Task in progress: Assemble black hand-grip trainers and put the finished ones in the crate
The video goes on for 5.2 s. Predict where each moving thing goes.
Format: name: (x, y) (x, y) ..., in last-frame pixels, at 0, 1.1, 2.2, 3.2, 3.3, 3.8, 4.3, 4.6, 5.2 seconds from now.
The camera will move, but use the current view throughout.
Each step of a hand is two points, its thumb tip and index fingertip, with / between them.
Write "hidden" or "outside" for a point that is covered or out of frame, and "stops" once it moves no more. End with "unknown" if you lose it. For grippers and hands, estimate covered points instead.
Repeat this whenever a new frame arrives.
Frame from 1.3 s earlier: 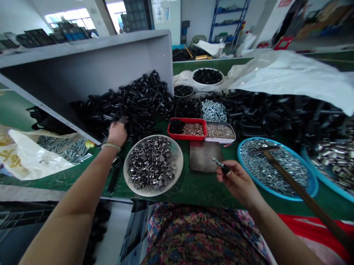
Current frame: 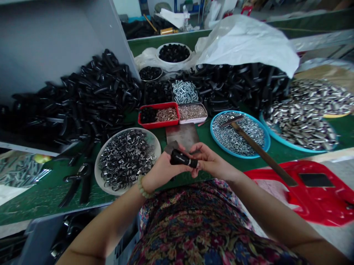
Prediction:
wooden-handled hammer: (256, 147) (256, 147) (256, 147) (194, 134) (210, 125) (260, 144) stops
black slotted grip handle: (178, 157) (181, 142) (181, 144) (182, 142) (182, 144) (180, 140) (179, 142) (203, 170) (183, 148)
adjusting screw with black knob: (192, 163) hidden hidden hidden hidden hidden (186, 136) (188, 139) (194, 147)
left hand: (193, 168)/(186, 153) (181, 150)/(185, 140) (182, 149)/(182, 138) (181, 149)/(181, 136) (182, 149)/(184, 137) (180, 129)/(180, 127) (188, 139)/(179, 128) (206, 174)/(208, 156) (199, 151)/(185, 132)
right hand: (196, 163)/(192, 153) (166, 113)/(165, 115) (185, 138)/(184, 139) (200, 136)/(197, 131) (213, 133)/(211, 127) (274, 127)/(272, 128) (278, 127)/(279, 127) (280, 124)/(279, 126) (276, 124)/(278, 123)

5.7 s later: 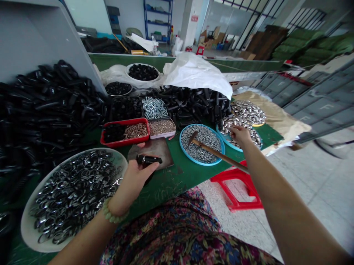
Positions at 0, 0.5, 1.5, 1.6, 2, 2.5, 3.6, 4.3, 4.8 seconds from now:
black slotted grip handle: (144, 161) (146, 162) (154, 161) (153, 161) (153, 159) (136, 162) hidden (146, 192) (136, 165)
black curved grip handle: hidden hidden hidden hidden hidden hidden (169, 176) (168, 189) (147, 154)
adjusting screw with black knob: (156, 160) (158, 161) (162, 160) (160, 160) (154, 159) (146, 159) hidden hidden hidden
steel coil spring: hidden (232, 134) (169, 156) (161, 157) (157, 156) (141, 154) hidden (153, 166) (146, 157)
left hand: (159, 162)/(143, 145) (160, 162)/(147, 146) (163, 162)/(156, 145) (162, 161)/(156, 144) (161, 162)/(161, 155) (146, 155)/(145, 157) unknown
right hand: (230, 127)/(231, 127) (230, 132)/(234, 132) (170, 156)/(170, 151) (162, 161)/(162, 157) (158, 160)/(154, 157) (176, 99)/(172, 95) (157, 151)/(160, 160) (152, 158)/(157, 171) (142, 135)/(141, 142)

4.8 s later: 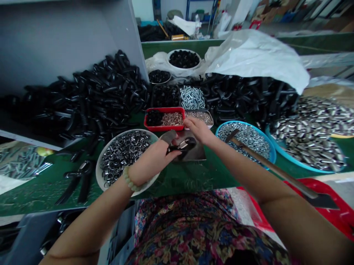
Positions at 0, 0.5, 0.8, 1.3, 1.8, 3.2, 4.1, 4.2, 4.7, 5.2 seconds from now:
wooden-handled hammer: (261, 160) (261, 160) (261, 160) (261, 160) (261, 160) (245, 136) (260, 156) stops
black slotted grip handle: (174, 150) (179, 153) (179, 153) (179, 153) (184, 153) (184, 149) (180, 152) (180, 152) (181, 151) (180, 148)
black curved grip handle: (185, 143) (182, 142) (182, 142) (182, 142) (189, 141) (191, 155) stops
steel coil spring: (184, 145) (193, 147) (193, 147) (193, 147) (194, 148) (194, 139) (188, 141) stops
right hand: (184, 123)/(180, 130) (177, 115)/(177, 117) (177, 114)/(177, 114) (199, 141)/(200, 142) (197, 147)/(197, 147) (228, 131)/(228, 127) (203, 119)/(199, 118) (200, 126)/(197, 126) (190, 137)/(189, 138) (190, 138)/(189, 139)

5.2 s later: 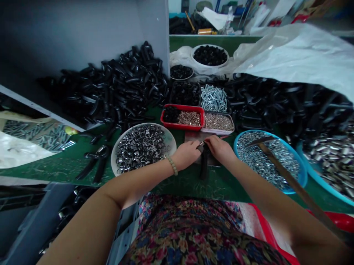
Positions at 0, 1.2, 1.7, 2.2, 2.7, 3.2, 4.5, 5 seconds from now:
wooden-handled hammer: (288, 177) (288, 177) (277, 164) (268, 153) (221, 144) (219, 148) (246, 161) (244, 162)
black slotted grip handle: (195, 150) (191, 152) (186, 152) (191, 149) (191, 148) (191, 149) (194, 155) (196, 152)
left hand: (198, 152)/(197, 152) (196, 160)/(198, 155) (193, 161)/(197, 158) (196, 160)/(196, 158) (196, 159)/(198, 155) (196, 160)/(196, 159) (205, 146)/(205, 145) (203, 152)/(202, 150)

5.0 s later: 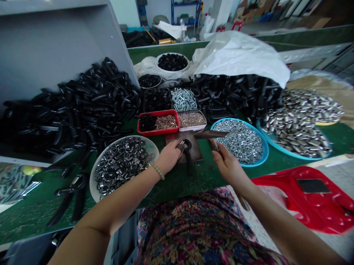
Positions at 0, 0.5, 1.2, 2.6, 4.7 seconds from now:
wooden-handled hammer: (217, 149) (214, 150) (200, 149) (255, 157) (255, 157)
black slotted grip handle: (178, 152) (180, 152) (174, 159) (196, 156) (45, 205)
black curved grip handle: (189, 157) (189, 157) (188, 159) (210, 155) (65, 201)
steel coil spring: (183, 145) (184, 144) (182, 144) (196, 135) (71, 180)
left hand: (183, 151)/(182, 149) (183, 152)/(183, 150) (175, 171)/(179, 161) (168, 126)/(168, 120) (58, 199)/(51, 198)
right hand: (213, 152)/(211, 143) (211, 153)/(208, 144) (197, 155)/(192, 143) (206, 148)/(207, 152) (182, 105)/(182, 106)

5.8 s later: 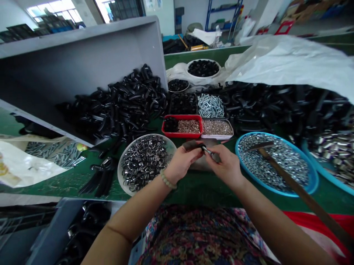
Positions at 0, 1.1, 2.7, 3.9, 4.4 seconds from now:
adjusting screw with black knob: (210, 153) (206, 172) (238, 178) (228, 163) (231, 165)
left hand: (204, 150)/(204, 144) (176, 156)/(175, 156) (235, 172)/(234, 168) (103, 147)/(108, 144) unknown
right hand: (206, 154)/(204, 150) (210, 178)/(205, 174) (245, 182)/(238, 177) (231, 168)/(229, 162) (238, 170)/(233, 164)

